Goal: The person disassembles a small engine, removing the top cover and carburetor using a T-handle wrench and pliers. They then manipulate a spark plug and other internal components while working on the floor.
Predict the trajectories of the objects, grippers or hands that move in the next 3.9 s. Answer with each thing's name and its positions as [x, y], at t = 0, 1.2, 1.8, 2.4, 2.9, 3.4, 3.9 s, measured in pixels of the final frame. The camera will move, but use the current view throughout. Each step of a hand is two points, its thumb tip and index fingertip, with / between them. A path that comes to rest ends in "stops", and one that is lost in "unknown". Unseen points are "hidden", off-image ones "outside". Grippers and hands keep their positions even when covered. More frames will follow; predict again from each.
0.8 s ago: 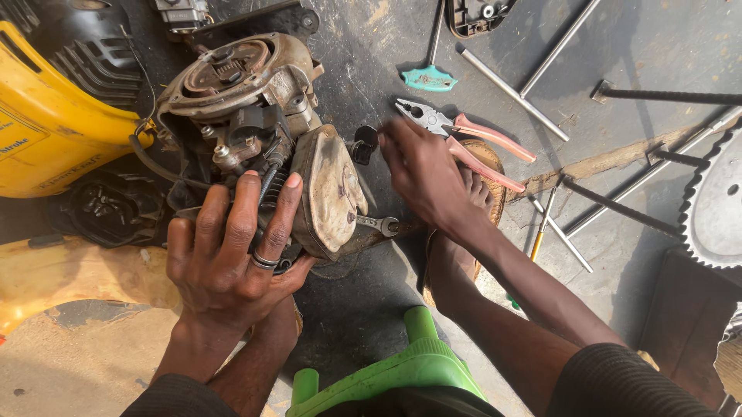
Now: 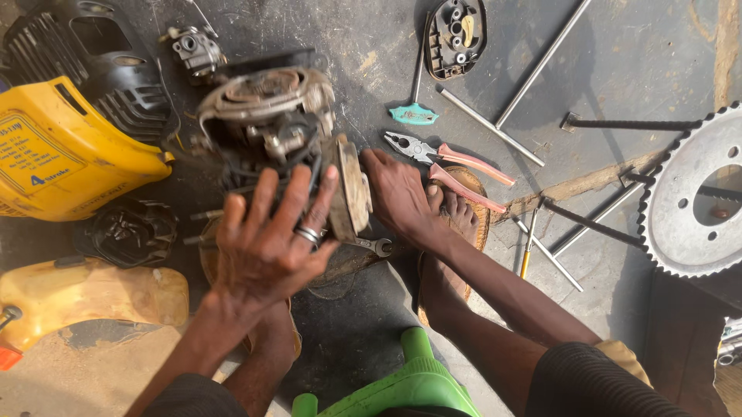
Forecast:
small metal engine: [282, 156] [250, 83] [243, 77] [246, 83] [245, 80] [235, 82] [241, 81]
pink-handled pliers: [436, 162] [436, 162] [445, 157] [415, 145] [410, 127] [413, 118] [419, 123]
left hand: [332, 230]/[331, 174] [327, 141]/[318, 64] [328, 155]/[318, 63] [333, 161]/[317, 67] [329, 155]/[318, 67] [336, 154]/[312, 70] [332, 144]/[313, 74]
right hand: [363, 178]/[370, 162] [381, 101]/[388, 94] [459, 179]/[449, 158] [424, 157]/[428, 157] [440, 146]/[418, 130] [426, 136]/[442, 129] [449, 153]/[440, 133]

